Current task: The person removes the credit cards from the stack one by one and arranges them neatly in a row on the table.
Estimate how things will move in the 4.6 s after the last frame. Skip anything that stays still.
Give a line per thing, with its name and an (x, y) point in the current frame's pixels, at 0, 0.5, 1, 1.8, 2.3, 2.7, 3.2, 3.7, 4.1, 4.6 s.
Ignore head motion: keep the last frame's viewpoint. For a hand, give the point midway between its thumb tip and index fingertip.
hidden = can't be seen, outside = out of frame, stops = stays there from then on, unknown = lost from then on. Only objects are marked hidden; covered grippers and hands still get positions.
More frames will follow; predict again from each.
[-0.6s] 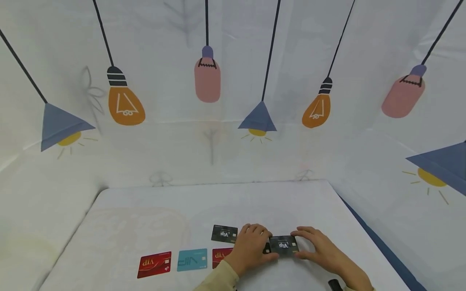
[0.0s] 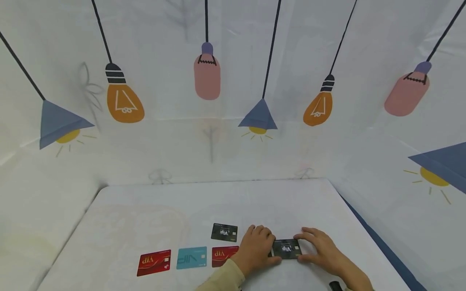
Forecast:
left hand: (279, 253) (280, 254) (276, 250) (230, 234) (218, 233) stops
right hand: (297, 251) (299, 256) (296, 247) (276, 234) (259, 233) (245, 233) (236, 236) stops

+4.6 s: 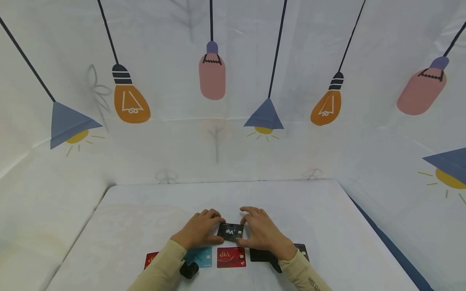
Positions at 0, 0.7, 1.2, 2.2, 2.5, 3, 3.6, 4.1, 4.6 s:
black VIP card: (230, 232) (223, 233) (217, 236) (176, 248) (163, 250) (138, 252) (130, 259) stops
left hand: (224, 234) (217, 237) (209, 239) (168, 253) (154, 255) (128, 259) (118, 266) (114, 268) (114, 267)
right hand: (240, 238) (233, 238) (225, 239) (184, 253) (170, 253) (146, 257) (136, 265) stops

